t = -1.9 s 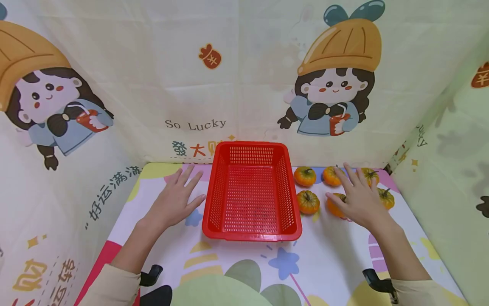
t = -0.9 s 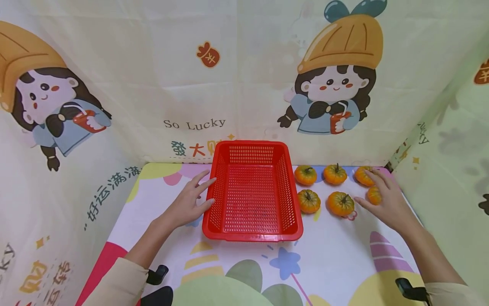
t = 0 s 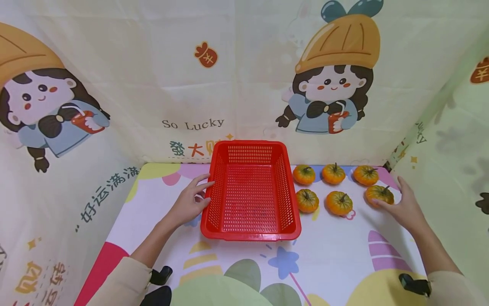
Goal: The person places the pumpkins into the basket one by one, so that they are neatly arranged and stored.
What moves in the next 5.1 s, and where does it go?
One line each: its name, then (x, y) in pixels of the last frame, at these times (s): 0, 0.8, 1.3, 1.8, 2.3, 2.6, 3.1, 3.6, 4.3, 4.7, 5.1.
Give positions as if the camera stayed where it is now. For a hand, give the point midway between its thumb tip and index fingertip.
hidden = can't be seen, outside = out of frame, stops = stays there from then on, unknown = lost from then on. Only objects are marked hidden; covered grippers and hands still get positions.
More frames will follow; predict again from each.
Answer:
small orange pumpkin: (379, 196) (380, 197) (379, 196) (382, 197) (385, 191) (375, 183) (351, 174) (326, 169) (289, 163) (272, 157) (260, 154)
right hand: (391, 188) (389, 193) (387, 195) (390, 196) (390, 190) (379, 182) (351, 175) (326, 169) (290, 163) (271, 157) (258, 154)

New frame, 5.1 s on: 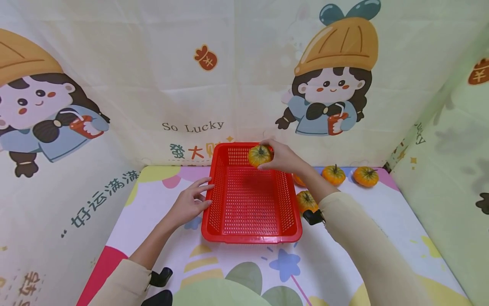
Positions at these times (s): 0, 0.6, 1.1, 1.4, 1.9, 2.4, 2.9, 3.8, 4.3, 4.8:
small orange pumpkin: (261, 156) (245, 159) (241, 165) (241, 168) stops
right hand: (258, 156) (243, 160) (238, 166) (239, 168) (236, 169) (237, 168) (237, 168) (250, 153) (272, 154) (296, 161)

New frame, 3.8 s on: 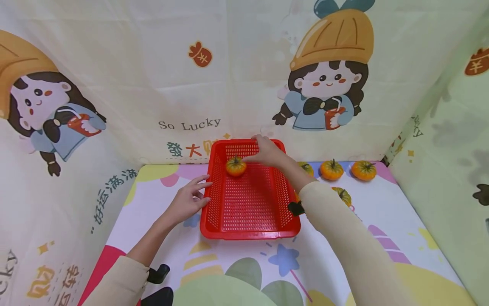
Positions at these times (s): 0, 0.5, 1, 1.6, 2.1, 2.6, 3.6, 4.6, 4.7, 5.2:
small orange pumpkin: (340, 198) (340, 198) (340, 198) (340, 198) (340, 198) (338, 199) (338, 199) (334, 184) (332, 182) (321, 170)
right hand: (247, 149) (268, 150) (293, 157) (317, 172) (334, 185) (339, 195) (337, 199) (334, 185) (332, 183) (321, 171)

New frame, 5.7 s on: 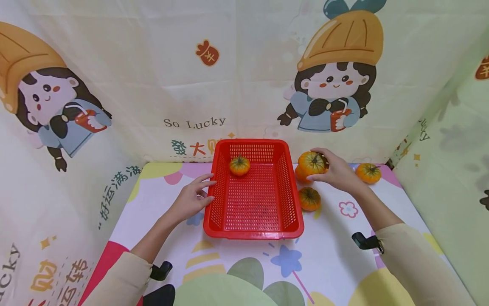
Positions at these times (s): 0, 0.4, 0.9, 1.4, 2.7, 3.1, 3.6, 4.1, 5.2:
small orange pumpkin: (312, 163) (298, 158) (281, 149) (268, 146) (261, 161) (261, 164) stops
right hand: (310, 164) (296, 158) (279, 149) (266, 146) (260, 161) (261, 164) (260, 166) (261, 166) (267, 150)

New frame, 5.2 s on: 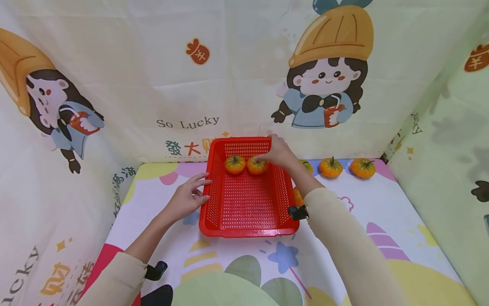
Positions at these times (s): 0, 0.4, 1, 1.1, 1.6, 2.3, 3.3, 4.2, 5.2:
small orange pumpkin: (300, 197) (300, 197) (300, 197) (300, 197) (304, 196) (305, 196) (310, 178) (284, 162) (249, 162)
right hand: (261, 148) (270, 152) (298, 171) (301, 175) (303, 193) (303, 195) (309, 178) (282, 162) (246, 163)

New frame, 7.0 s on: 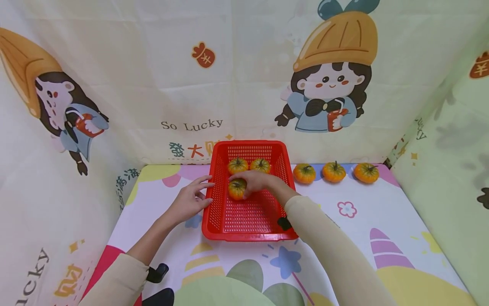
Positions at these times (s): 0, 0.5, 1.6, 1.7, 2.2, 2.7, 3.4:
right hand: (234, 190) (234, 190) (235, 185) (236, 184) (253, 181) (282, 171) (305, 166)

